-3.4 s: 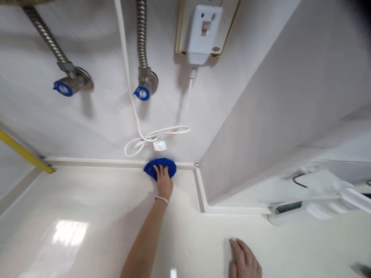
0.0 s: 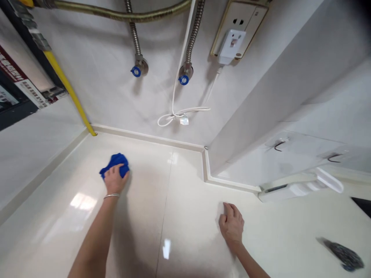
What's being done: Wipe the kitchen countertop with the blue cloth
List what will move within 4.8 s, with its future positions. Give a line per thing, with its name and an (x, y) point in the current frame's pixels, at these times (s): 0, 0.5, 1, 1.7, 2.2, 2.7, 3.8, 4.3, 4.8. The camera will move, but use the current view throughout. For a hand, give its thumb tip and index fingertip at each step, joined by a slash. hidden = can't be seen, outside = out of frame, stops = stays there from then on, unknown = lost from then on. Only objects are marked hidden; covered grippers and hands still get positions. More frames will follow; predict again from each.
blue cloth: (115, 164) (25, 218) (63, 238) (126, 271) (169, 247) (193, 199) (182, 188) (193, 161) (193, 151)
left hand: (127, 172)/(122, 165) (49, 207)/(29, 212) unknown
right hand: (225, 215)/(225, 204) (226, 215)/(225, 204) (224, 214)/(225, 204) (226, 216)/(226, 205) (223, 216)/(223, 203) (225, 215)/(223, 203) outside/(264, 267) unknown

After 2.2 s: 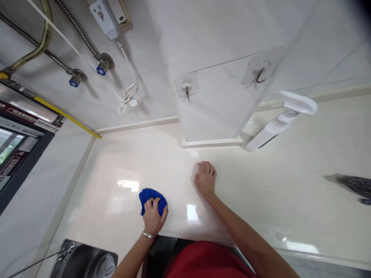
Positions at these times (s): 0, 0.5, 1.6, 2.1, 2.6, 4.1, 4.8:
blue cloth: (152, 201) (171, 166) (161, 160) (172, 135) (172, 126) (193, 187) (209, 168)
left hand: (164, 206)/(160, 198) (182, 172)/(178, 165) (168, 167)/(167, 158) (178, 139)/(178, 134) (180, 125)/(178, 122) (190, 171)/(190, 174) (192, 164)/(193, 162)
right hand: (199, 174)/(198, 164) (200, 173)/(199, 164) (233, 220)/(233, 207) unknown

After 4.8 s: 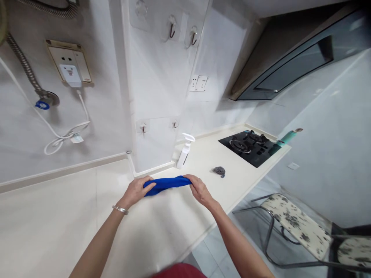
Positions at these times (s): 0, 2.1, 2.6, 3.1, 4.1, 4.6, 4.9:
blue cloth: (167, 184) (186, 185) (133, 209) (187, 218) (160, 235) (203, 207) (193, 194)
left hand: (155, 183)/(154, 184) (150, 223)/(150, 220) (130, 250)/(131, 245) (145, 243)/(145, 239) (130, 244)/(128, 238) (106, 239)/(105, 236) (96, 243)/(96, 241)
right hand: (191, 185)/(183, 177) (174, 187)/(180, 176) (124, 226)/(122, 207) (184, 231)/(178, 213) (158, 243)/(159, 232) (200, 210)/(200, 204) (188, 194)/(191, 186)

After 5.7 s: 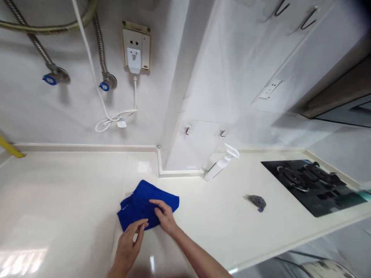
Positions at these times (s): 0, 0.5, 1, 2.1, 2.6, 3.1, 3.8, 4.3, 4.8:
blue cloth: (147, 205) (150, 199) (110, 204) (138, 174) (144, 162) (138, 184) (138, 183) (146, 163) (145, 170)
left hand: (144, 227)/(146, 220) (170, 210)/(166, 196) (120, 209)/(124, 197) (148, 176)/(152, 168) (152, 162)/(154, 156) (145, 190)/(152, 182) (146, 182)/(144, 171) (154, 160)/(154, 154) (152, 169)/(151, 161)
right hand: (156, 210)/(151, 202) (205, 236)/(198, 230) (213, 245)/(209, 236) unknown

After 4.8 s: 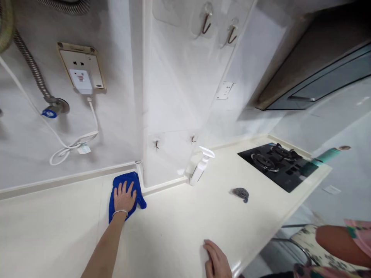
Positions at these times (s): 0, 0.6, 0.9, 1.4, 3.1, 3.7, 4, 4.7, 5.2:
blue cloth: (126, 195) (137, 255) (135, 260) (121, 212) (178, 243) (172, 243) (192, 214) (129, 252) (130, 254)
left hand: (134, 192)/(132, 183) (147, 258)/(145, 235) (138, 273)/(141, 248) (128, 209)/(124, 198) (182, 255)/(192, 236) (121, 274)/(130, 256) unknown
right hand: (211, 262)/(205, 248) (211, 263)/(205, 249) (213, 264)/(205, 248) (211, 264)/(205, 249) (215, 264)/(207, 247) (158, 242)/(162, 223) (185, 207)/(190, 195) (113, 269)/(109, 241) (198, 261)/(190, 254)

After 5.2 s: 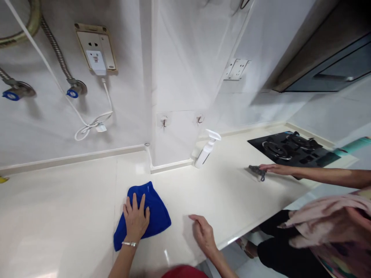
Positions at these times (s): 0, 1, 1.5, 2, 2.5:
blue cloth: (141, 213) (168, 239) outside outside (168, 237)
left hand: (146, 207)/(143, 195) (183, 249)/(185, 232) outside outside (183, 241)/(180, 222)
right hand: (198, 224)/(191, 218) (219, 224)/(217, 215) (221, 226)/(218, 216) (219, 227)/(215, 219) (218, 225)/(213, 217)

